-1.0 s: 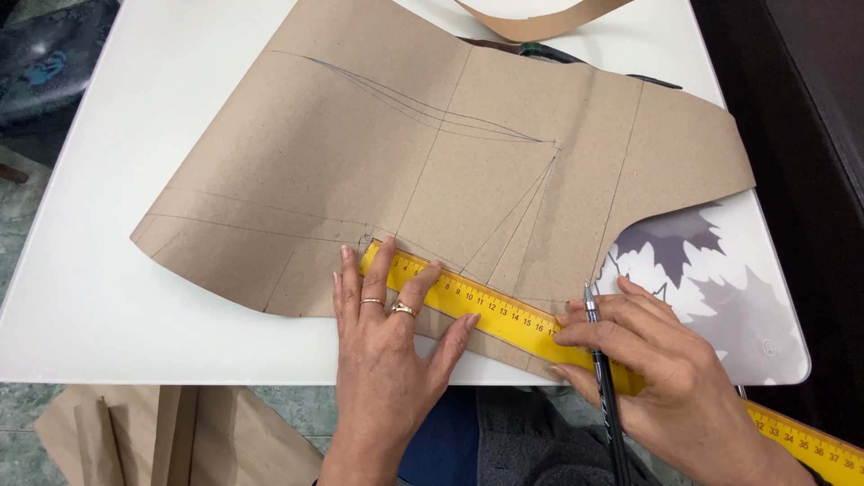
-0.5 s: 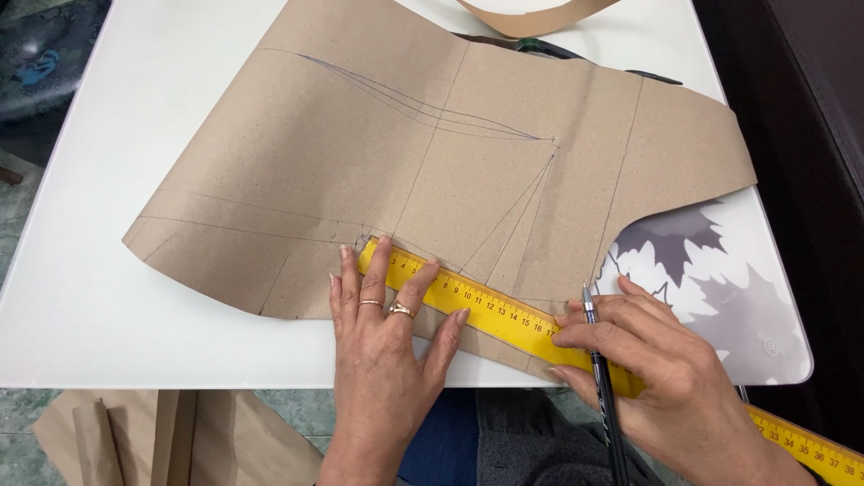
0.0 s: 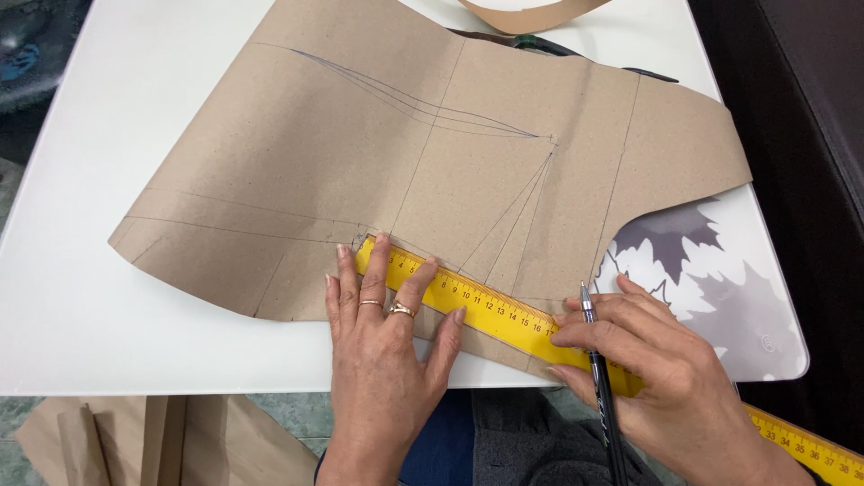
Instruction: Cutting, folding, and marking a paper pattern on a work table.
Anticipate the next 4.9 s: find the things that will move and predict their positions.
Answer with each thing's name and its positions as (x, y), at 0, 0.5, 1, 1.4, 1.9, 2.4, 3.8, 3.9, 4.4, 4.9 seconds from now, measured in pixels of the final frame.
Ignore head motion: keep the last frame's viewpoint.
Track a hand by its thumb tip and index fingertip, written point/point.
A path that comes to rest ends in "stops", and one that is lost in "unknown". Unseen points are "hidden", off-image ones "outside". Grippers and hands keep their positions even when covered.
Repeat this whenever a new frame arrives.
long yellow ruler: (618, 367) (612, 368) (611, 367) (609, 368) (605, 367) (603, 368) (606, 192) (610, 114) outside outside
black pen: (602, 382) (599, 379) (599, 379) (718, 372) (556, 244) (524, 274) (767, 217) (771, 145) outside outside
left hand: (458, 316)/(435, 262) (464, 317)/(434, 262) (463, 316)/(435, 262) (461, 315)/(431, 262) (454, 311)/(425, 260) (455, 311)/(424, 263) (383, 308)/(355, 280) (383, 307)/(354, 279) (363, 309)/(350, 284) (357, 308)/(346, 280)
right hand: (551, 371)/(553, 339) (549, 371)/(551, 340) (550, 373)/(552, 339) (646, 368)/(601, 295) (499, 268)/(481, 257) (477, 288)/(452, 271) (723, 270)/(696, 197) (712, 202)/(705, 125) (566, 4)/outside (522, 14)/outside

